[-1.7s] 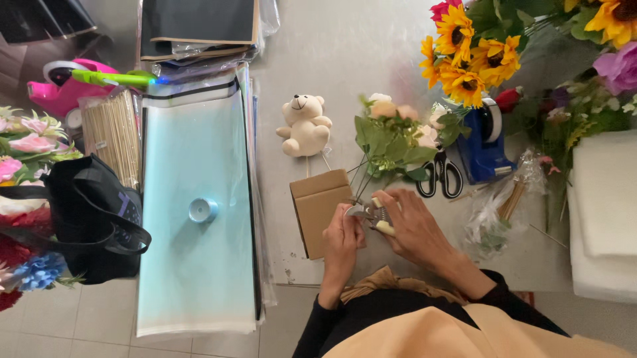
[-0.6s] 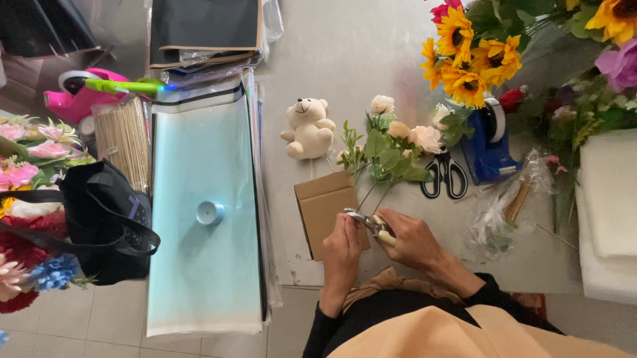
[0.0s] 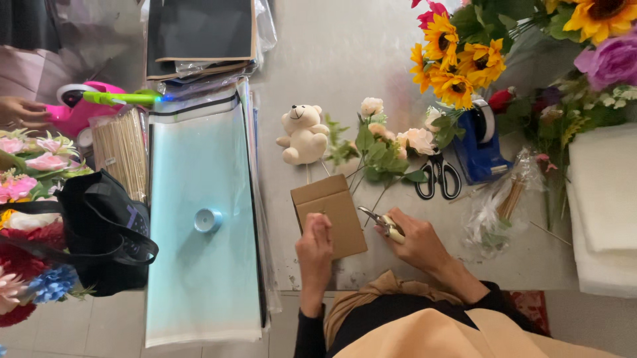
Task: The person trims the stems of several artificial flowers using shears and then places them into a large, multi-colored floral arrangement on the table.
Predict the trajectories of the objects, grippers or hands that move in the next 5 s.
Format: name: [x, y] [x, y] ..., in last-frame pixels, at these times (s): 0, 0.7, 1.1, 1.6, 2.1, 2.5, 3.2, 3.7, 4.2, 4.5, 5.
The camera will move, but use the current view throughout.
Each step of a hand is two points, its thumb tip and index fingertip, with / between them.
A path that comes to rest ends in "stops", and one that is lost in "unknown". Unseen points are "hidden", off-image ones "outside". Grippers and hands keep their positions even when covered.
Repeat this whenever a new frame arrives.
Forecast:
cream-handled pruning shears: [386, 225] [406, 228] [411, 229] stops
peach rose bunch: [339, 146] [360, 117] [492, 178] [630, 75] outside [607, 57] [575, 34] hidden hidden hidden [581, 68]
large multicolored flower arrangement in vase: [523, 40] [523, 40] [523, 40] [523, 40] [523, 40] [523, 40] [523, 40] [523, 40] outside outside outside
left hand: [320, 223]/[331, 235] [361, 224]/[369, 218] [408, 226]/[421, 228] [374, 200]/[380, 186] [368, 203]/[378, 198] [373, 200]/[383, 200] [381, 206]/[390, 207] [435, 141]/[443, 126] [424, 115]/[432, 99] [419, 66]/[414, 38] [459, 71]/[424, 51]
right hand: [379, 236]/[386, 228] [402, 240]/[411, 217] [435, 216]/[435, 211] [517, 126]/[518, 116] outside [591, 53]/[580, 83] [572, 54]/[563, 67] outside [625, 5]/outside [632, 35]/[616, 30] [569, 88]/[578, 71]

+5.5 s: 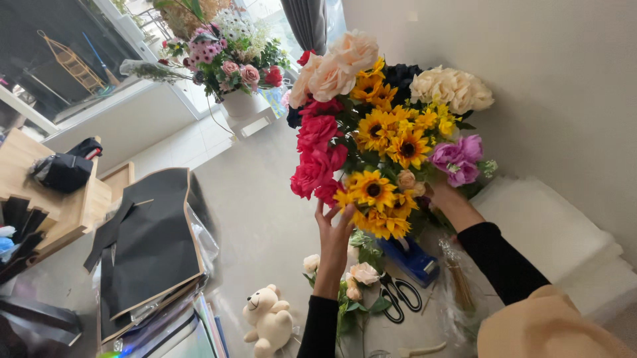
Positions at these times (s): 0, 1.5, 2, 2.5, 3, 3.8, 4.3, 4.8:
peach rose bunch: [409, 183] [442, 145] [442, 145] hidden hidden hidden hidden hidden
large multicolored flower arrangement in vase: [378, 129] [354, 143] [365, 140] [371, 132] [376, 133] [355, 149] [344, 159] [360, 171]
left hand: [354, 210]/[321, 203] [321, 226]/[321, 214] [323, 166]/[301, 150] [314, 185]/[300, 162] [337, 193]/[336, 180] [426, 171]/[402, 152] [435, 206]/[402, 182] [366, 269]/[359, 253]
right hand: [427, 161]/[423, 159] [490, 175]/[496, 160] [361, 230]/[339, 197] [404, 154]/[393, 130] [428, 144]/[419, 129] [412, 130]/[398, 118] [353, 185]/[339, 163] [387, 156]/[366, 134]

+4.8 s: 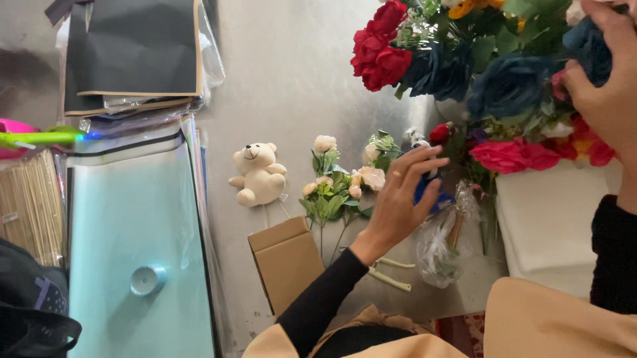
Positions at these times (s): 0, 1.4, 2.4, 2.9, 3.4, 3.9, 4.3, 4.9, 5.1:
large multicolored flower arrangement in vase: [503, 65] [562, 29] [531, 25] [525, 25] [536, 28] [555, 48] [555, 48] [549, 54] [481, 124]
red flower bunch: [381, 52] [381, 52] [373, 61] outside outside outside outside [118, 44] [139, 153]
left hand: [442, 187]/[446, 166] [429, 110]/[424, 68] [529, 147]/[518, 102] [535, 147]/[540, 87] [536, 140]/[543, 81] [525, 31]/outside outside [263, 65]/[262, 44] [254, 174]/[248, 166]
right hand: [567, 61]/[577, 8] [495, 29]/outside [359, 73]/[353, 80] outside unknown

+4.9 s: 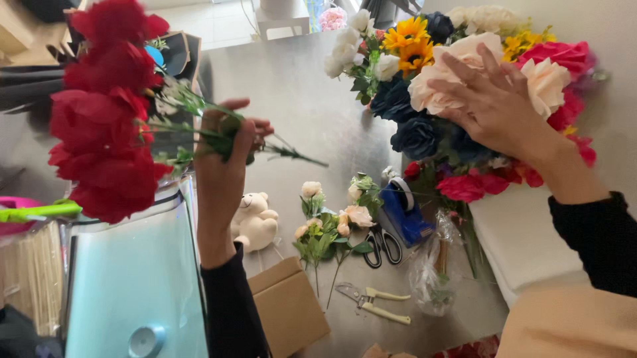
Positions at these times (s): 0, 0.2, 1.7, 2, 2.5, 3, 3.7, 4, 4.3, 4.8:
large multicolored flower arrangement in vase: [463, 99] [424, 164] stops
red flower bunch: [144, 124] [148, 211] [279, 235] [282, 240] [290, 237] [310, 208] [306, 229] [325, 223] [324, 237] [297, 229]
left hand: [250, 128]/[249, 114] [247, 211]/[243, 205] [322, 312]/[316, 299] [323, 323]/[318, 304] [343, 330]/[336, 314] [345, 321]/[339, 318] [335, 312]/[333, 303] [334, 311]/[333, 307] [332, 312]/[330, 309] [315, 306]/[325, 305]
right hand: [446, 121]/[430, 92] [424, 136]/[413, 104] [334, 316]/[331, 312] [330, 326]/[329, 323] [335, 314]/[335, 312] [338, 295]/[342, 286] [340, 304]/[338, 298] [346, 305]/[347, 304] [344, 315]/[346, 310] [350, 312]/[351, 307]

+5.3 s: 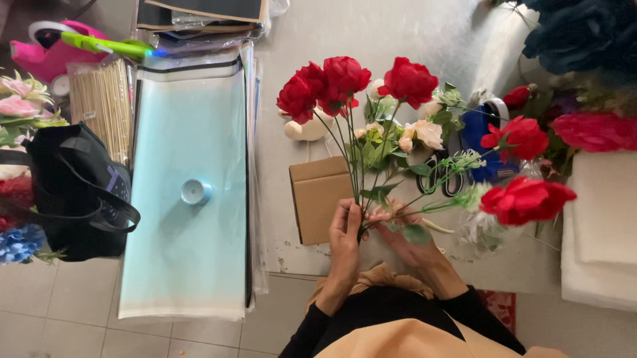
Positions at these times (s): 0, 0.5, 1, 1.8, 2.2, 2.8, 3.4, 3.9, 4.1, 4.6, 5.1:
cream-handled pruning shears: [434, 227] [434, 227] [434, 227] [434, 227] [418, 214] [411, 208] [367, 219] [366, 227] stops
red flower bunch: [363, 121] [310, 130] [346, 157] [312, 123] [288, 124] [292, 115] [307, 115] [320, 124] stops
single red flower stem: hidden [473, 146] [453, 141] [424, 134] [414, 128] [412, 115] [405, 105] [423, 127] [427, 131] [409, 135] [391, 137]
left hand: [356, 212]/[366, 215] [336, 205]/[344, 208] [344, 231]/[350, 218] [317, 226]/[319, 225] [312, 216]/[313, 217] [310, 207]/[315, 208] [316, 212]/[323, 212] [324, 219]/[330, 221] stops
right hand: [377, 230]/[382, 230] [376, 214]/[371, 210] [355, 235]/[350, 238] [369, 214]/[362, 205] [405, 245]/[421, 233] [407, 233]/[418, 240] [368, 250]/[378, 250] [358, 253]/[376, 246] [360, 252]/[366, 220] [360, 249]/[359, 227] [356, 249]/[356, 229]

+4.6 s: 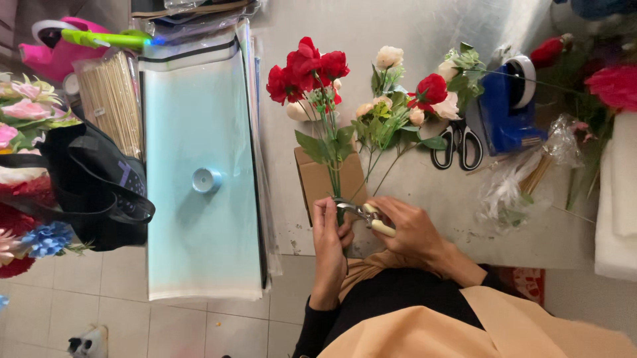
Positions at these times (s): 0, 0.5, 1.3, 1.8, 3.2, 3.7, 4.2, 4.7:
cream-handled pruning shears: [370, 216] [369, 216] [382, 209] [406, 199] [399, 201] [394, 193] [388, 194] [371, 200]
red flower bunch: [316, 104] [317, 108] [313, 103] [281, 96] [373, 81] [380, 84] [373, 95] [368, 106]
single red flower stem: [413, 109] [392, 113] stops
single red flower stem: hidden hidden hidden hidden hidden hidden [466, 100] [450, 96]
left hand: [331, 207]/[337, 209] [332, 204]/[339, 207] [328, 200]/[336, 202] [317, 205]/[324, 203] [358, 208]/[358, 193] [355, 208]/[354, 191] [343, 199]/[354, 191] [343, 203]/[349, 193]
right hand: [370, 232]/[368, 209] [366, 232]/[365, 212] [373, 222]/[385, 218] [394, 211]/[382, 224] [386, 214]/[396, 194] [386, 214]/[399, 187] [383, 209]/[391, 185] [372, 212]/[375, 191]

